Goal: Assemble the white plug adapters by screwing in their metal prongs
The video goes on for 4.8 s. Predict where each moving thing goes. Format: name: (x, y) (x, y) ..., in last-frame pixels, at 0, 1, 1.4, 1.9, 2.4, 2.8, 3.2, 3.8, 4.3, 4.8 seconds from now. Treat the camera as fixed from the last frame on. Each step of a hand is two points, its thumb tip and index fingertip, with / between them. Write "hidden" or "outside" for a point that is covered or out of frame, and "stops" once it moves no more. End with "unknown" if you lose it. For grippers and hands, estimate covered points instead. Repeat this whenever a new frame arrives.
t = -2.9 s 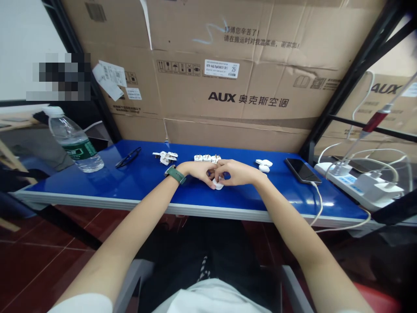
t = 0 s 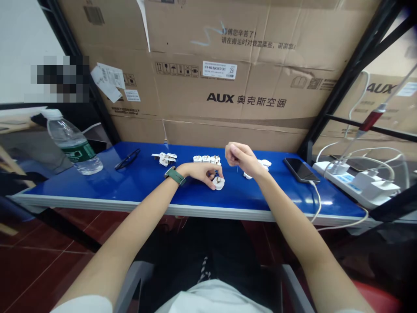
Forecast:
small red screwdriver: (237, 165) (223, 172) (222, 172) (221, 166) (222, 163) (225, 158) (224, 162) (222, 162) (221, 162) (219, 164)
left hand: (215, 191)/(222, 181) (216, 191)/(218, 181) (216, 191)/(218, 181) (217, 191)/(213, 181) (216, 192)/(223, 180) stops
right hand: (229, 146)/(231, 159) (226, 148)/(230, 160) (226, 148)/(230, 160) (224, 149)/(220, 157) (224, 149)/(216, 151) (228, 147)/(220, 143) (226, 149)/(218, 149) (223, 152)/(216, 152) (223, 152)/(216, 152) (217, 159)/(217, 156)

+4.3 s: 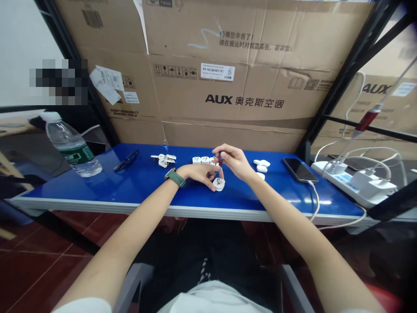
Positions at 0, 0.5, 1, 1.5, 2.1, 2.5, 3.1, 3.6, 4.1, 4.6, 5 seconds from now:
white three-pin plug adapter: (219, 184) (219, 184) (216, 185) (215, 184) (218, 184) (220, 183) (220, 184) (220, 183) (219, 184) (210, 157) (203, 165)
small red screwdriver: (220, 163) (218, 165) (219, 166) (218, 165) (220, 166) (221, 168) (221, 168) (220, 166) (228, 159) hidden hidden
left hand: (215, 192)/(222, 181) (216, 192)/(223, 181) (214, 188)/(223, 182) (215, 188)/(222, 181) (217, 190)/(223, 182) (217, 190)/(221, 182) (217, 189)/(219, 182) (216, 191)/(212, 181) (217, 189)/(220, 182) (208, 161)/(209, 154) (203, 170)/(203, 162)
right hand: (221, 153)/(214, 153) (216, 160)/(216, 157) (215, 160)/(217, 156) (216, 160)/(218, 156) (220, 159)/(212, 153) (218, 163)/(216, 159) (221, 158)/(212, 154) (220, 160)/(211, 155) (230, 145)/(225, 142) (231, 160)/(234, 159) (253, 181)/(241, 170)

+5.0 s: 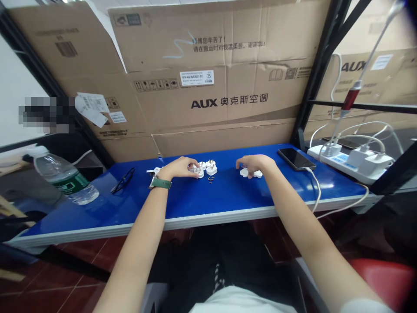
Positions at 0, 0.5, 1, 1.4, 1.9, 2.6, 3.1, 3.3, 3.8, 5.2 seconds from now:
white plug cover: (244, 172) (233, 165) (221, 162) (220, 153) (219, 154) (221, 163) (218, 166) (216, 164) (216, 161) (212, 158)
white plug base with metal prongs: hidden (166, 168) (167, 168) (191, 158) (210, 166) (209, 166) (209, 167) (209, 166) (211, 164) (211, 160)
left hand: (200, 177)/(199, 168) (172, 167)/(168, 167) (173, 168)/(169, 164) (193, 164)/(193, 153) (211, 172)/(212, 159) (212, 172)/(213, 160) (216, 172)/(215, 162) (215, 171)/(214, 163) (214, 170)/(212, 158) (212, 160)/(211, 156)
right hand: (252, 179)/(238, 169) (233, 170)/(233, 163) (224, 162)/(219, 162) (224, 152)/(214, 151) (223, 156)/(216, 153) (216, 157)/(219, 161) (214, 161)/(219, 164) (216, 161)/(216, 162) (219, 167)/(216, 160) (216, 164)/(213, 160)

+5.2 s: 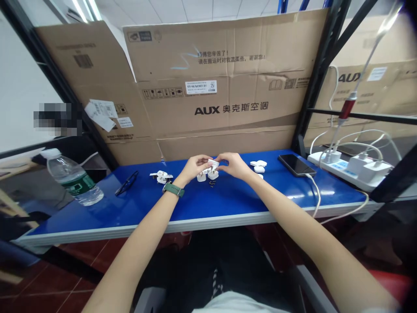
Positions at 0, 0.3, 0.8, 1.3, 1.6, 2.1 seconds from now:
white plug cover: (213, 163) (214, 161) (213, 162) (214, 163) (215, 164) (216, 171)
left hand: (214, 164)/(213, 160) (214, 165)/(213, 162) (214, 166)/(211, 165) (215, 167)/(211, 167) (215, 166)/(212, 167) (217, 170)/(215, 172)

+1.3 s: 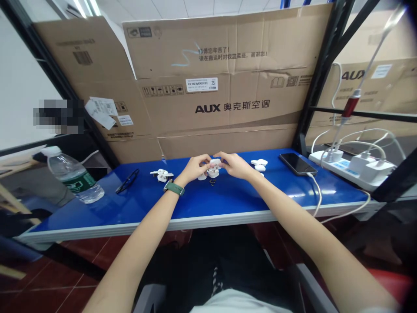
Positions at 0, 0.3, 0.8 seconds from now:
right hand: (220, 164)/(214, 160) (220, 165)/(214, 162) (218, 169)/(216, 168)

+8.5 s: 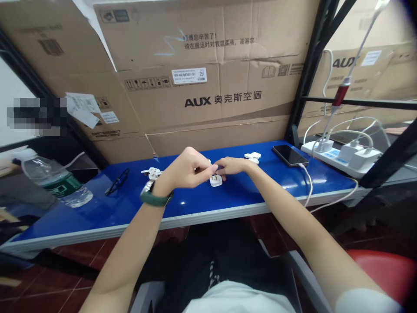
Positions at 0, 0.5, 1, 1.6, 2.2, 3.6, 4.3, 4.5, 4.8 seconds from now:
left hand: (217, 173)/(193, 182) (203, 170)/(198, 171) (205, 178)/(201, 175) (203, 169)/(192, 177) (213, 182)/(212, 177) unknown
right hand: (218, 175)/(215, 177) (218, 169)/(214, 170) (212, 175)/(206, 178) (214, 175)/(211, 175) (215, 179)/(215, 177) (216, 180)/(216, 181) (215, 176)/(213, 178) (207, 158)/(210, 163) (215, 136)/(223, 151)

